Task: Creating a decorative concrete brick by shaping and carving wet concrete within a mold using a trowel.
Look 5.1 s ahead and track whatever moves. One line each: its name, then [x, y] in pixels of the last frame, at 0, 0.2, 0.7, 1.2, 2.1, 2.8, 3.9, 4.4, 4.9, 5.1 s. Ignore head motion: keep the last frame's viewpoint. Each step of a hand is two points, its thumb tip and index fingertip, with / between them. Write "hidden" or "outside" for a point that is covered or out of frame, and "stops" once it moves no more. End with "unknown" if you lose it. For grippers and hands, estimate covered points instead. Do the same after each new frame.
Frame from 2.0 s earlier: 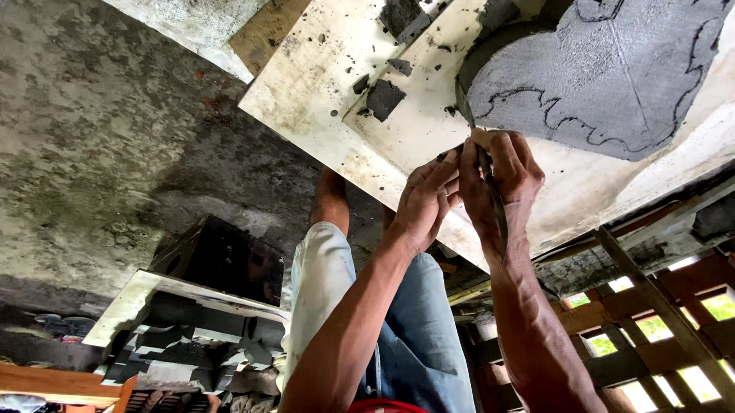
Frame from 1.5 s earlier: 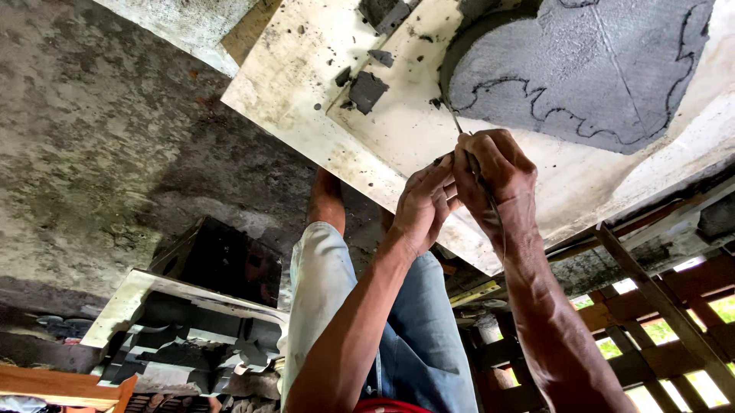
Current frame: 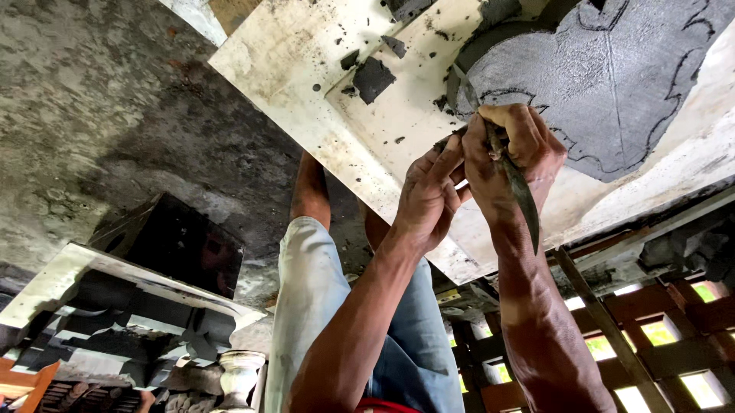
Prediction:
double-ended metal carving trowel: [496, 146] [494, 147] [488, 158] [489, 173] [491, 186] [487, 182] [484, 192] [479, 182] [456, 189] [483, 222]
small crumbly concrete shaving: [455, 89] [454, 91] [451, 100] hidden hidden [416, 118] stops
left hand: [454, 154]/[467, 149] [454, 153]/[466, 148] [458, 162]/[468, 158] [461, 166]/[469, 164] [465, 176]/[476, 168] [434, 199]/[442, 182] [362, 236]/[356, 216] [340, 247]/[330, 230] [323, 265]/[291, 235] [318, 259]/[286, 228]
right hand: [484, 114]/[482, 112] [481, 116]/[479, 115] [476, 131]/[472, 131] [476, 144]/[470, 144] [476, 163]/[471, 164] [478, 158]/[471, 157] [474, 172]/[466, 175] [473, 160]/[467, 161] [451, 183]/[453, 187] [473, 208]/[472, 211]

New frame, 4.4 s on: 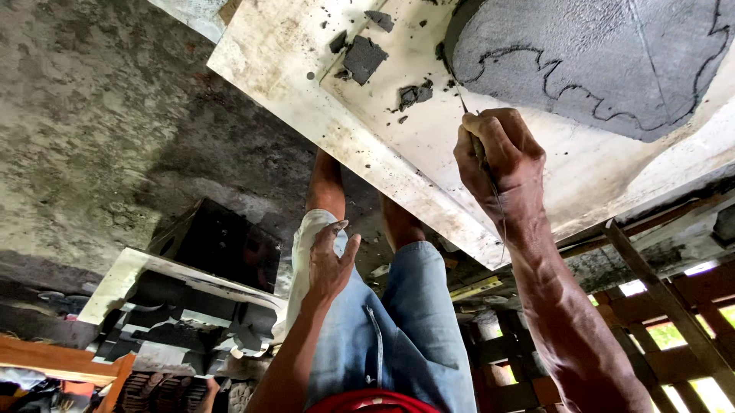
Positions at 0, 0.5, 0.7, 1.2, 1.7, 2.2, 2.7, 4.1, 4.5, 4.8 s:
double-ended metal carving trowel: [479, 153] [457, 163] [488, 195] [498, 211] [521, 158] [523, 149] [513, 137] [448, 139] [439, 141] [443, 211]
triangular wedge of wet concrete: hidden hidden hidden hidden hidden hidden hidden [500, 83] [496, 84] [501, 136]
left hand: [355, 236]/[345, 220] [343, 255]/[309, 228] [337, 250]/[304, 222] [327, 237]/[295, 213] [361, 251]/[326, 235] [365, 254]/[331, 238] [364, 255]/[330, 238] [320, 247]/[295, 228] stops
right hand: [471, 129]/[463, 131] [451, 158]/[453, 161] [476, 181]/[473, 184] [481, 202]/[485, 202] [515, 168]/[522, 161] [515, 159]/[521, 155] [507, 147]/[513, 146] [442, 150]/[436, 147] [433, 149]/[429, 154] [444, 213]/[444, 217]

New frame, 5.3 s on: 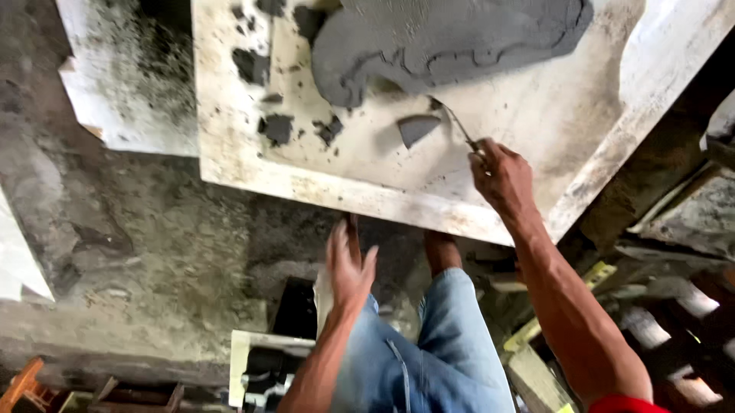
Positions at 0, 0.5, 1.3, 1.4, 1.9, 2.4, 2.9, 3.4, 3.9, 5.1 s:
double-ended metal carving trowel: [475, 150] [429, 182] [344, 232] [319, 249] [402, 276] [379, 195] [364, 162] [365, 157] [384, 169] [457, 117]
triangular wedge of wet concrete: [416, 128] [376, 155] hidden hidden hidden hidden hidden hidden hidden hidden
irregular chunk of wet concrete: hidden hidden hidden hidden hidden hidden hidden [361, 98] [375, 100] [375, 111]
left hand: [374, 245]/[343, 227] [380, 165]/[371, 144] [265, 225]/[277, 218] [286, 254]/[311, 245] [320, 247]/[344, 257] [346, 302]/[309, 286] [331, 297]/[302, 282] [333, 300]/[303, 286] [333, 300]/[304, 286] [342, 301]/[310, 288]
right hand: [469, 164]/[473, 156] [426, 189]/[429, 180] [342, 244]/[343, 235] [328, 263]/[326, 256] [420, 291]/[421, 287] [377, 206]/[380, 197] [363, 168]/[365, 168] [364, 163]/[365, 163] [382, 170]/[381, 174] [456, 119]/[455, 122]

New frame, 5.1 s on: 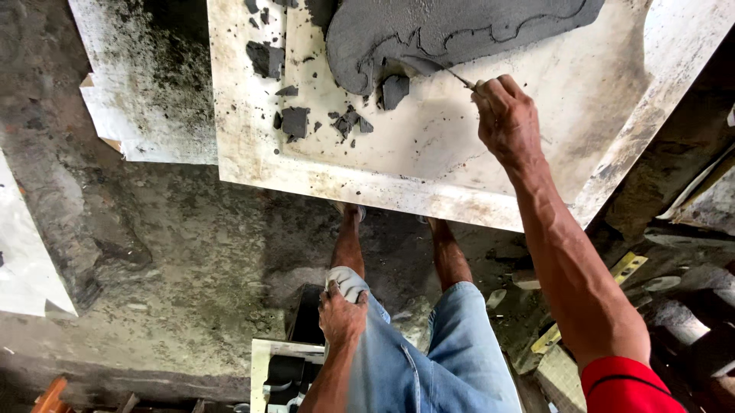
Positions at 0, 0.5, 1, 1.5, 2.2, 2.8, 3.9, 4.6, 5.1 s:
double-ended metal carving trowel: [478, 91] [475, 117] [471, 122] [461, 170] [282, 145] [254, 125] [296, 159] [433, 218] [407, 109]
irregular chunk of wet concrete: [393, 91] [389, 102] [386, 108] [386, 108] [239, 87] [222, 68] hidden hidden hidden
oblong chunk of wet concrete: [418, 65] [414, 135] [414, 135] [414, 135] [257, 117] [236, 93] hidden hidden hidden
flat square concrete scrap: [294, 122] [294, 122] [294, 122] [294, 122] [224, 94] [224, 70] hidden hidden hidden
large jagged concrete scrap: [265, 60] [265, 60] [265, 60] [265, 60] [265, 60] [240, 49] hidden hidden hidden
left hand: [365, 293]/[332, 281] [368, 294]/[335, 283] [368, 293]/[334, 282] [382, 204]/[338, 176] [271, 135]/[244, 92] [249, 119]/[219, 83] [279, 275]/[279, 266] [396, 249]/[404, 260] [417, 289]/[377, 290]
right hand: [477, 92]/[476, 96] [478, 120]/[478, 122] [471, 127]/[465, 124] [451, 169]/[446, 166] [284, 151]/[282, 148] [256, 118]/[259, 122] [294, 152]/[301, 162] [405, 226]/[415, 230] [383, 112]/[380, 111]

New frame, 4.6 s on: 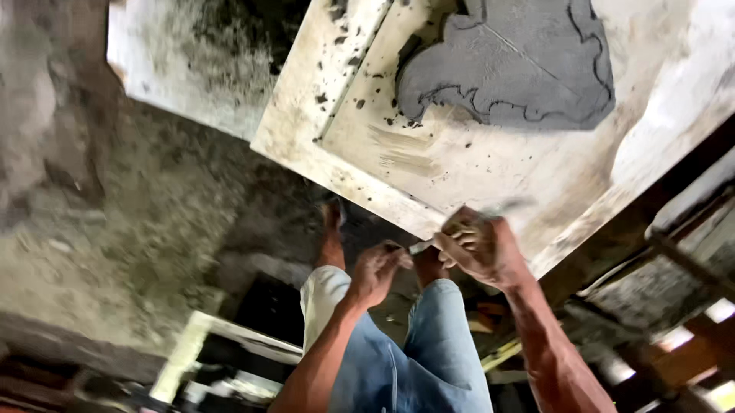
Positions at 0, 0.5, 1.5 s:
double-ended metal carving trowel: [459, 233] [461, 142] [445, 134]
left hand: [403, 253]/[406, 264] [390, 297]/[351, 291] [400, 298]/[363, 293]
right hand: [434, 233]/[440, 239] [439, 137]/[439, 136] [427, 127]/[428, 137]

